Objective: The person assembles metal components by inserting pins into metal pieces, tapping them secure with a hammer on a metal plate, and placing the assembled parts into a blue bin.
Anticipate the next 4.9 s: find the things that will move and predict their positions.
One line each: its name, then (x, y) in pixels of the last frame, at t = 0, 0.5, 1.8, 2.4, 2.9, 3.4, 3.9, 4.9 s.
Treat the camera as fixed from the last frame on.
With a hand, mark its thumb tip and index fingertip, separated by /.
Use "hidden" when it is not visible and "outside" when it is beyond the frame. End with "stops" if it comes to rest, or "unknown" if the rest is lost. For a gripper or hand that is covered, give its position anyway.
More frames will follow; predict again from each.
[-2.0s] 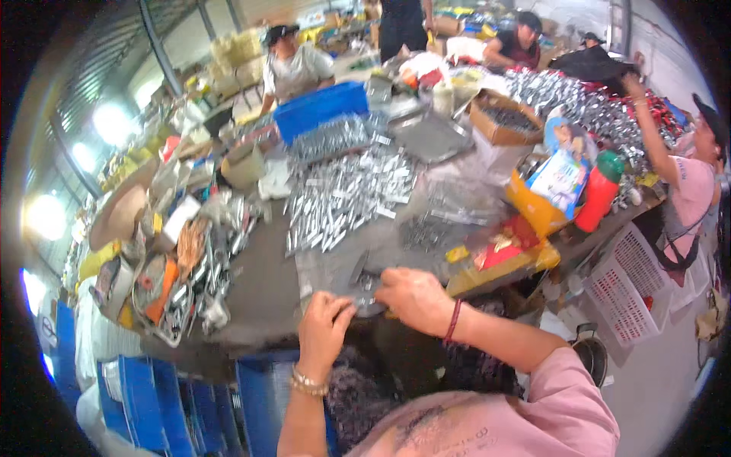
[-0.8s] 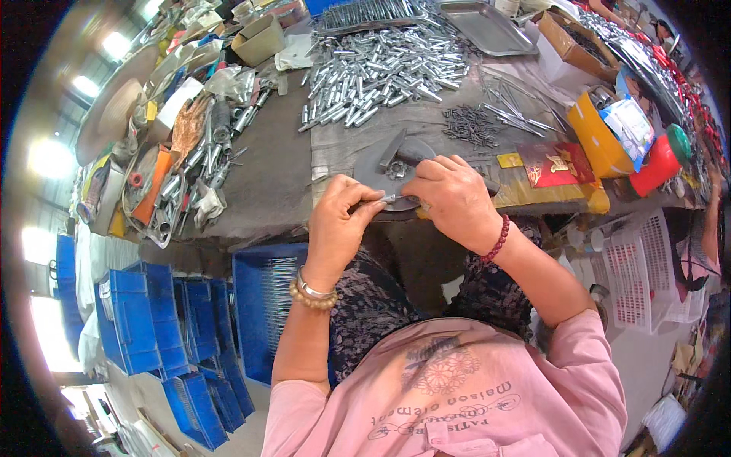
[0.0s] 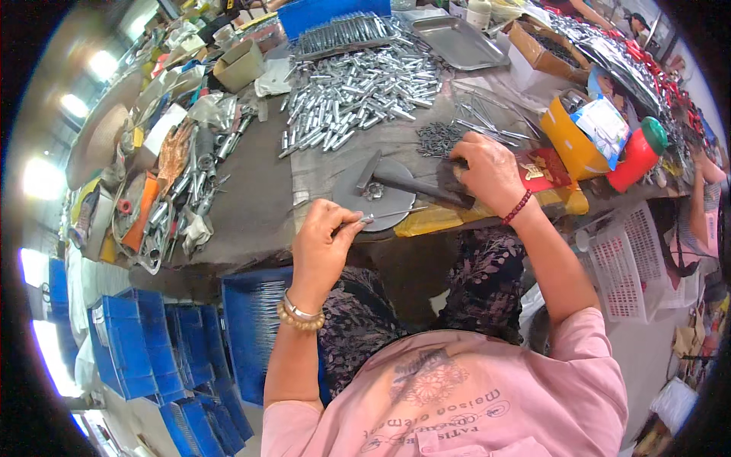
dark hammer: (405, 183) (405, 183) (405, 183) (405, 183) (405, 183) (384, 187) (384, 214) (390, 173)
thin metal rod: (392, 214) (395, 212) hidden (377, 216) (386, 212) (401, 210) (398, 221) (392, 242)
left hand: (358, 225)/(355, 219) (360, 225)/(355, 217) (339, 229)/(335, 225) (360, 223)/(357, 215) (360, 222)/(359, 215) (361, 225)/(356, 219) (360, 223)/(356, 218) (365, 233)/(348, 206)
right hand: (458, 168)/(457, 158) (468, 157)/(463, 146) (348, 217)/(336, 200) (385, 207)/(360, 183) (394, 211)/(367, 185) (444, 210)/(413, 177) (437, 233)/(402, 212) (410, 268)/(400, 252)

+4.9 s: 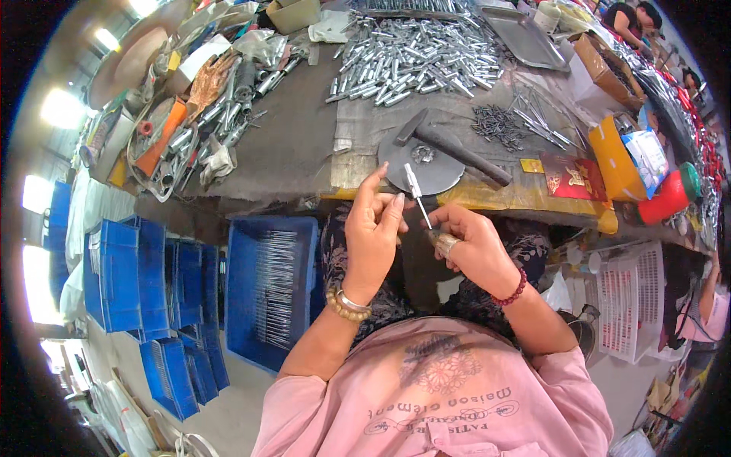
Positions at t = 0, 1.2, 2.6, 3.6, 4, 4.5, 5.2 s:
silver metal sleeve: hidden hidden (354, 120) (409, 179) stops
thin metal rod: hidden hidden hidden (500, 162) (443, 175) (430, 182) (426, 180)
left hand: (401, 198)/(388, 167) (274, 299)/(262, 301) (350, 127)/(343, 125) (400, 184)/(395, 177) stops
right hand: (438, 244)/(431, 226) (447, 185)/(469, 142) (458, 200)/(459, 165) (514, 170)/(514, 156) (464, 179)/(467, 163) (466, 193)/(452, 182) (453, 194)/(453, 186)

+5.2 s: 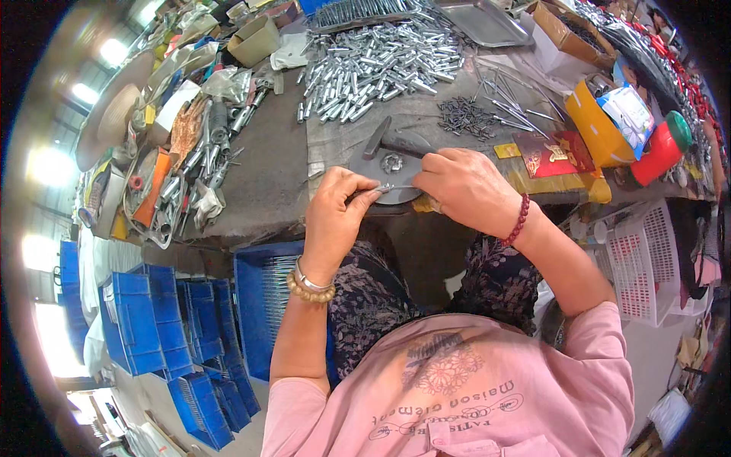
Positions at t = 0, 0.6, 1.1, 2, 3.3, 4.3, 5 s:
thin metal rod: (402, 186) (400, 187) (413, 186) (420, 183) (420, 183) (398, 188) (410, 185)
right hand: (432, 195)/(429, 187) (428, 193)/(424, 187) (483, 140)/(468, 128) (462, 132)/(450, 124) (455, 140)/(445, 124) (408, 177)/(367, 148) (393, 186)/(358, 159)

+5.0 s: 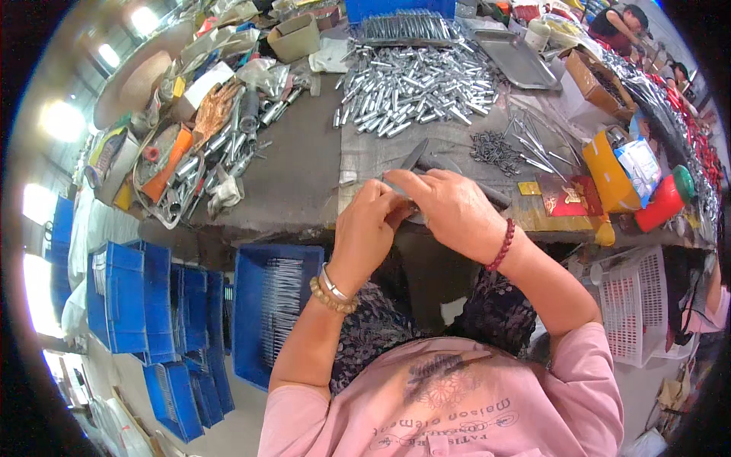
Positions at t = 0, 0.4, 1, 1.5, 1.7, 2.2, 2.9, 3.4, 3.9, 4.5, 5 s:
dark hammer: (432, 163) (440, 170) (449, 196) (435, 175) (449, 176) stops
silver metal sleeve: (413, 208) (413, 208) (414, 202) (422, 203) (421, 200) (408, 201) (360, 225) hidden hidden hidden hidden
thin metal rod: (436, 207) (442, 207) (437, 203) (444, 206) (445, 207) (431, 225) (382, 268) hidden hidden hidden hidden
handful of silver metal sleeves: hidden hidden hidden hidden hidden hidden hidden hidden hidden (368, 101) (398, 92)
left hand: (398, 210)/(400, 202) (405, 211)/(403, 205) (402, 209)/(401, 202) (417, 205)/(411, 201) (417, 204)/(410, 200) (397, 217)/(388, 187) (360, 242)/(339, 222) (281, 330)/(272, 332) (282, 322)/(275, 326) (317, 177)/(306, 156) (413, 100)/(397, 79)
right hand: (424, 206)/(397, 174) (472, 199)/(458, 164) (490, 229)/(471, 196) (478, 206)/(461, 186) (472, 218)/(463, 205) (448, 248)/(437, 232) (440, 258)/(422, 231) (434, 214)/(434, 174) (442, 215)/(438, 176) (422, 238)/(421, 191) (410, 245)/(411, 205)

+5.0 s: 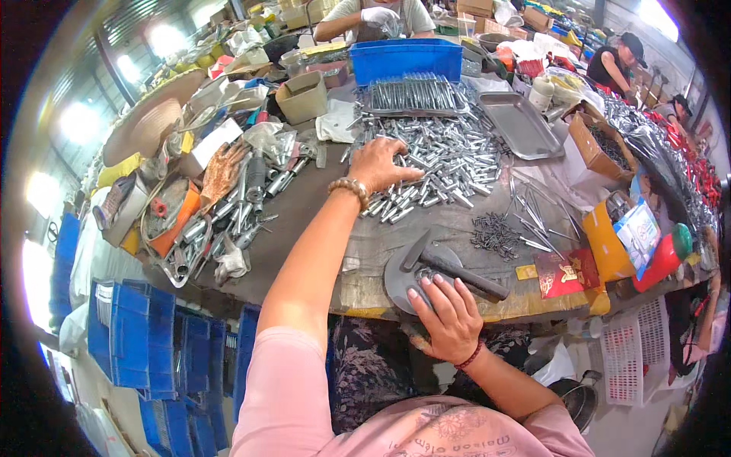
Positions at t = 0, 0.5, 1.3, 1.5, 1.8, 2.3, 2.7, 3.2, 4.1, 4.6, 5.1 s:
handful of silver metal sleeves: (402, 167) (384, 194) (349, 243) (341, 243) (346, 239) (358, 244) (354, 246) (345, 241) stops
silver metal sleeve: hidden hidden hidden hidden hidden hidden hidden hidden (308, 244) (393, 284) (413, 290)
left hand: (417, 176)/(401, 151) (391, 193)/(388, 181) (343, 222)/(341, 209) (335, 198)/(326, 183) (347, 200)/(337, 193) (355, 220)/(344, 217) (326, 230)/(321, 218) (283, 257)/(279, 237) (309, 249)/(297, 228) (380, 290)/(385, 270) (403, 294)/(405, 285)
right hand: (408, 328)/(410, 291) (410, 325)/(412, 289) (414, 321)/(412, 287) (411, 325)/(408, 291) (411, 322)/(409, 289) (411, 320)/(410, 288) (411, 323)/(410, 291) (488, 311)/(490, 290) (523, 260)/(521, 245) (460, 296)/(451, 288) (456, 296)/(452, 292)

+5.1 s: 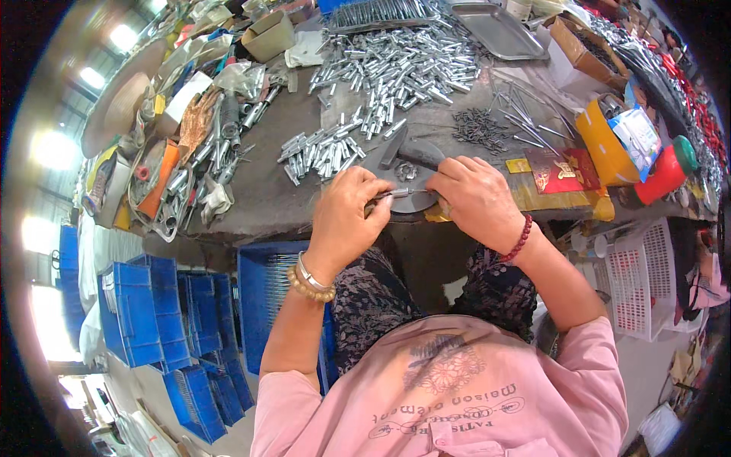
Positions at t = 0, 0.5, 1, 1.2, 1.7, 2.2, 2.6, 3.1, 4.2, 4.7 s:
dark hammer: (413, 154) (413, 154) (413, 154) (413, 154) (413, 154) (413, 154) (413, 154) (413, 154) (432, 166) (432, 171)
thin metal rod: (418, 191) (416, 190) (413, 193) (412, 194) (424, 194) (433, 197) hidden hidden (433, 189) (431, 187)
right hand: (443, 195)/(438, 191) (441, 197)/(436, 192) (439, 199)/(430, 188) (434, 201)/(423, 192) (516, 161)/(510, 145) (499, 160)/(495, 145) (419, 188)/(404, 179) (419, 196)/(399, 153) (482, 212)/(463, 172) (486, 209)/(460, 178)

